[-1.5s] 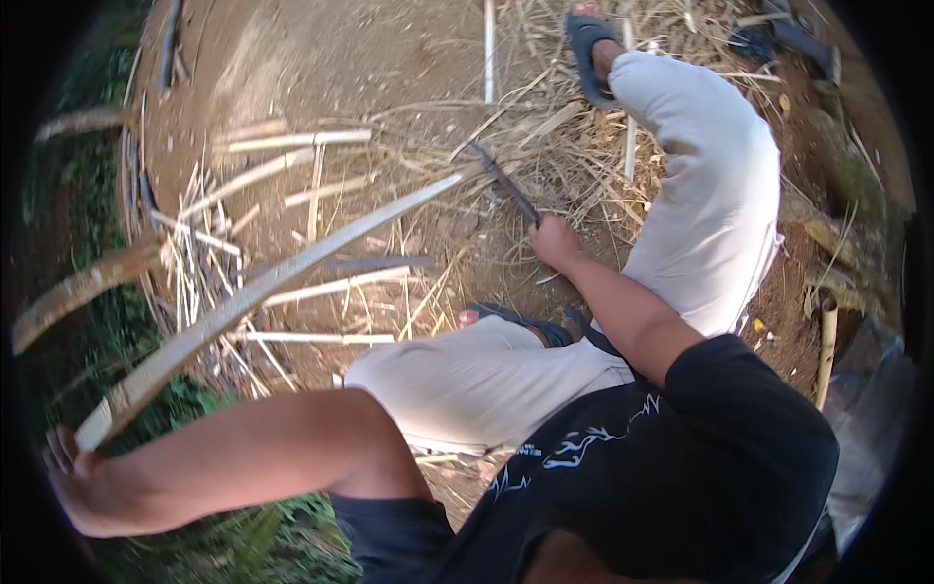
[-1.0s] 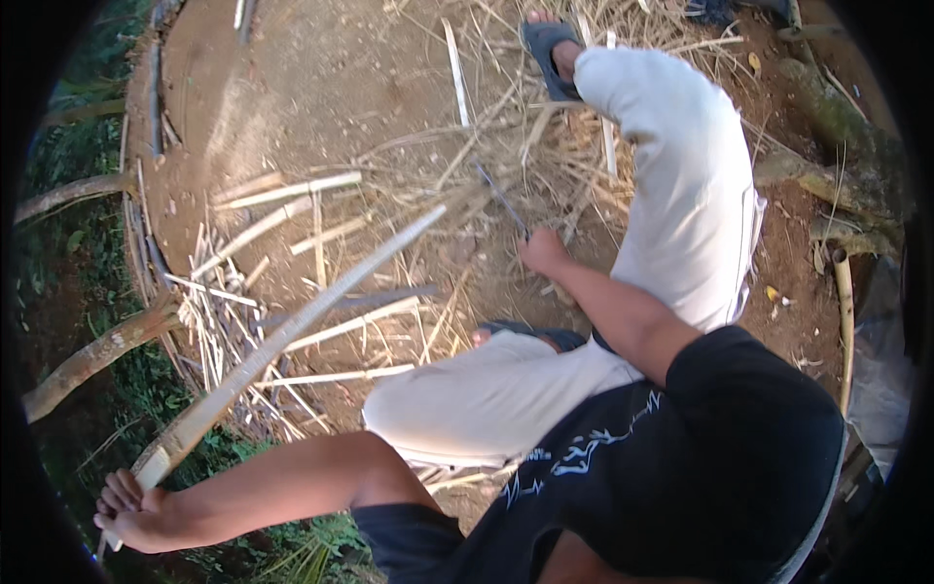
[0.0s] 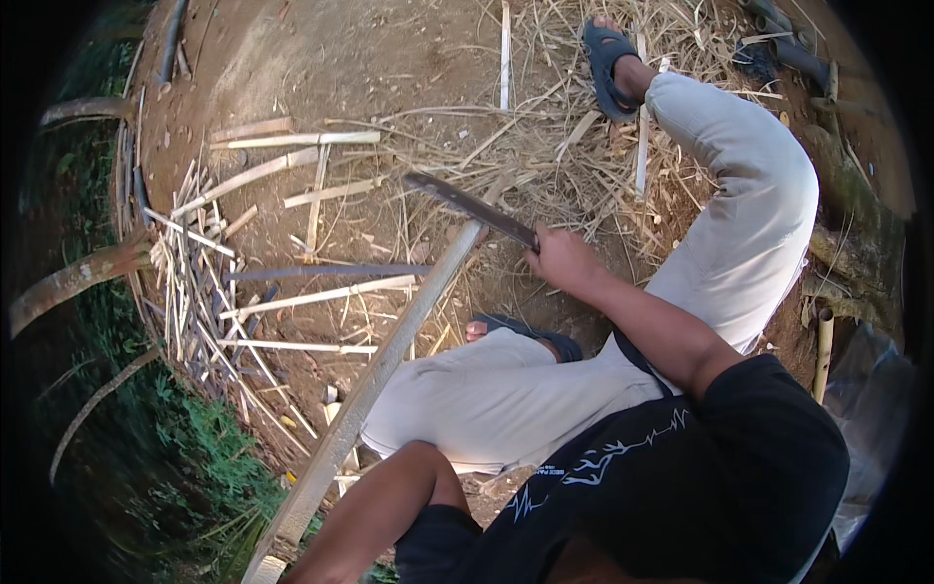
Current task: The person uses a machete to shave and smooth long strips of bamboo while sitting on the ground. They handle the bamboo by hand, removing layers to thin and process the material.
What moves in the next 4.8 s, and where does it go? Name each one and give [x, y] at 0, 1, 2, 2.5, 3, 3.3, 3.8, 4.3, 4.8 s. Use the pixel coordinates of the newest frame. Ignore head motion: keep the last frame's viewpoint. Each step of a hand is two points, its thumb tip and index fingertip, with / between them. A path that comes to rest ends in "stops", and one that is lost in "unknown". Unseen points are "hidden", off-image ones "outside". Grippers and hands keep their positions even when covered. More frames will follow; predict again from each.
machete with holes in blade: [489, 218] [506, 209] [542, 206] [475, 300] [533, 219] [538, 211] [558, 197] [556, 193] [531, 260]
long bamboo strip with dark skin: [382, 365] [389, 358] [389, 338] [377, 367] [357, 373] [343, 360] [346, 366] stops
right hand: [541, 239]/[554, 238] [537, 243]/[550, 244] [552, 232]/[566, 235] [534, 316]/[543, 293] [569, 242]/[581, 235] [560, 240]/[573, 235] [562, 233]/[573, 227] [565, 234]/[577, 232] [533, 276]/[543, 265]

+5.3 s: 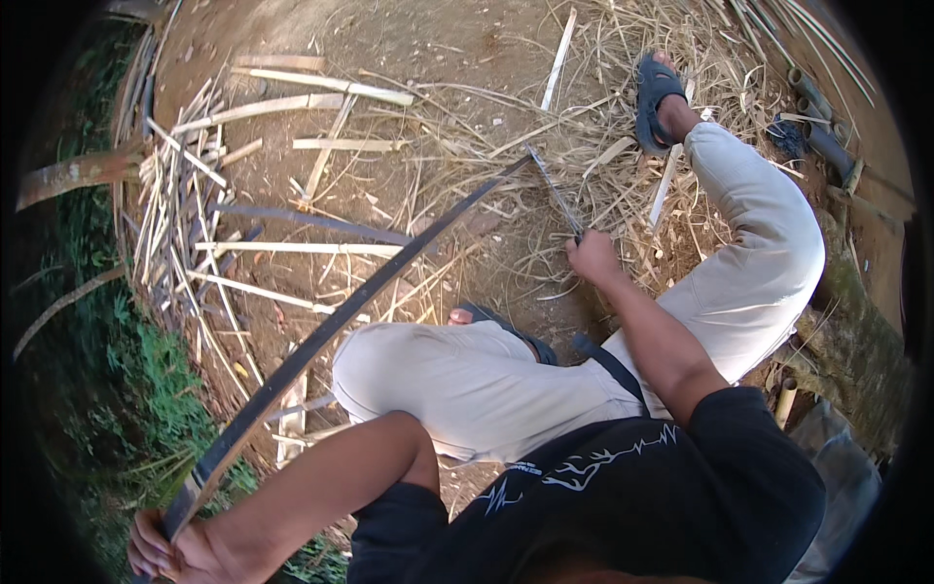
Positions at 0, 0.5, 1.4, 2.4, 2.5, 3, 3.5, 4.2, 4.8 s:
machete with holes in blade: [562, 206] [553, 197] [509, 252] [384, 500] [397, 460] [469, 366] [485, 450] [450, 440] [583, 278]
long bamboo strip with dark skin: [333, 324] [327, 331] [355, 382] [374, 423] [374, 431] [391, 463] [441, 405] [463, 457] [473, 415]
right hand: [563, 245]/[575, 247] [560, 235]/[573, 238] [558, 303]/[570, 287] [546, 471]/[530, 446] [540, 447]/[533, 419] [568, 388]/[572, 359] [572, 427]/[572, 403] [565, 434]/[562, 418] [584, 322]/[592, 309]

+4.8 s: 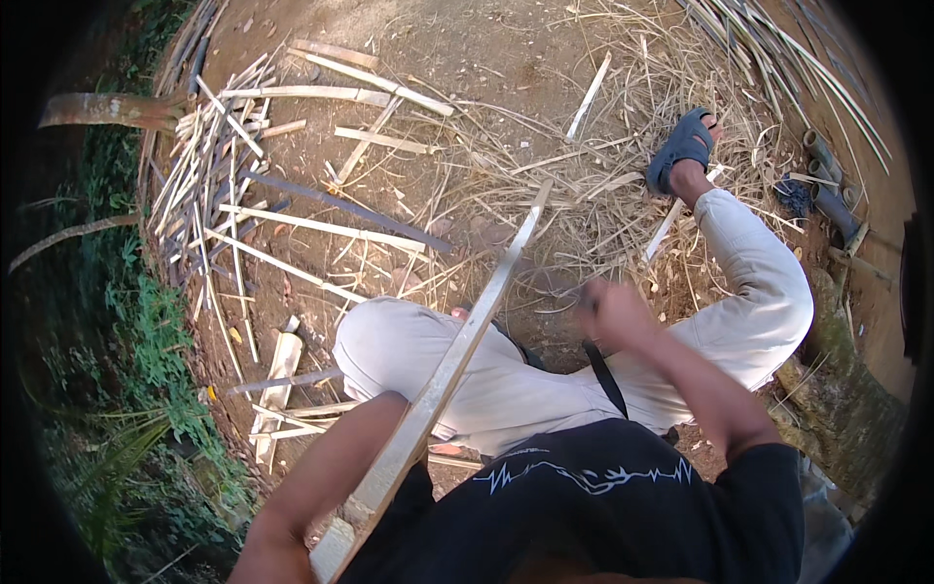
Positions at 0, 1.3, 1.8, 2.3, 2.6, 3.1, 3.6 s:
machete with holes in blade: [562, 285] [366, 459] [407, 497] [505, 281] [451, 349] [543, 220] [546, 225]
long bamboo strip with dark skin: [450, 371] [410, 362] [417, 369] [398, 369] [383, 391] [403, 346] [403, 325]
right hand: [560, 325]/[568, 314] [467, 469]/[490, 423] [518, 420]/[514, 401] [529, 332]/[534, 320] [533, 323]/[538, 307] [566, 268]/[574, 263] [551, 274]/[557, 266]

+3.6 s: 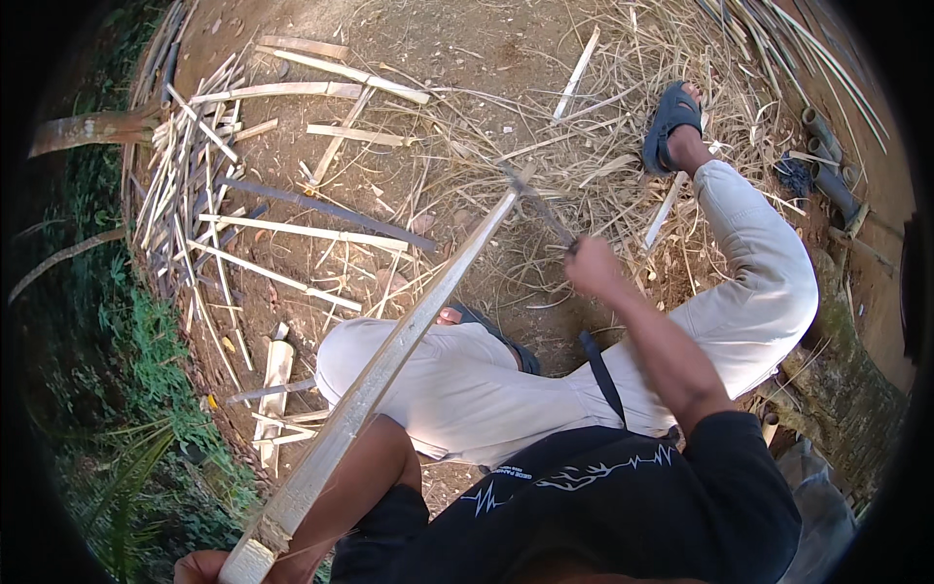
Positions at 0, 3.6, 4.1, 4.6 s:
machete with holes in blade: [549, 218] [564, 233] stops
long bamboo strip with dark skin: [391, 355] [232, 290] [508, 117] [505, 173]
right hand: [555, 269]/[561, 260] [537, 302]/[549, 329] [512, 157]/[502, 196] [514, 177]/[489, 207]

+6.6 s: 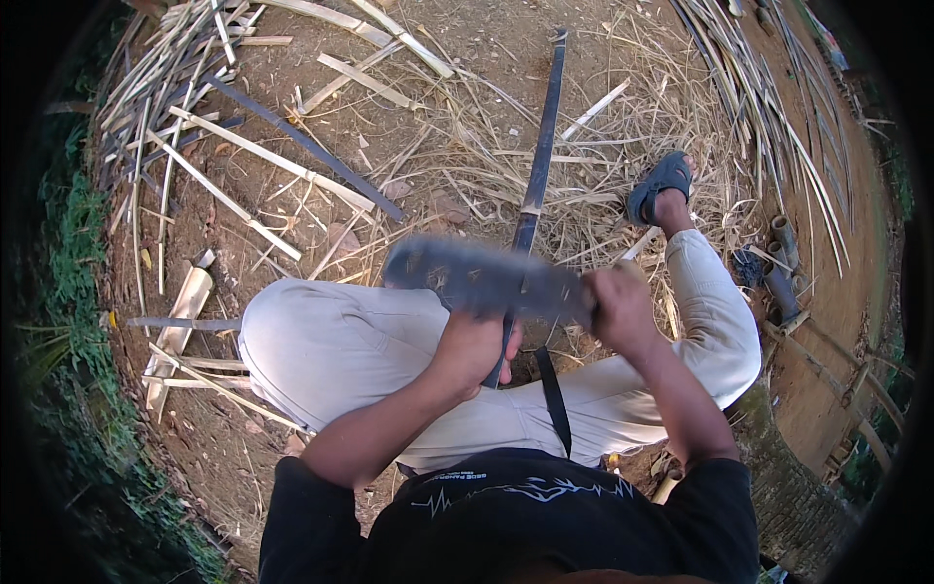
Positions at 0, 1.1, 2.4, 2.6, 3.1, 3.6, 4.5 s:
machete with holes in blade: [514, 286] [519, 253] [526, 283] [539, 235] [576, 132] [603, 113] [571, 155]
long bamboo strip with dark skin: [533, 201] [493, 291] [515, 223] [515, 224] [519, 246] [509, 247] [514, 268]
left hand: [506, 278]/[518, 306] [436, 409]/[457, 435] [452, 438]/[465, 464] [469, 455]/[467, 482] [469, 457]/[468, 485] [469, 457]/[468, 486] [466, 466]/[463, 495]
right hand: [586, 286]/[598, 271] [578, 285]/[591, 270] [573, 294]/[574, 271] [589, 237]/[596, 227] [591, 173]/[599, 166] [614, 146]/[622, 152] [589, 193]/[598, 187]

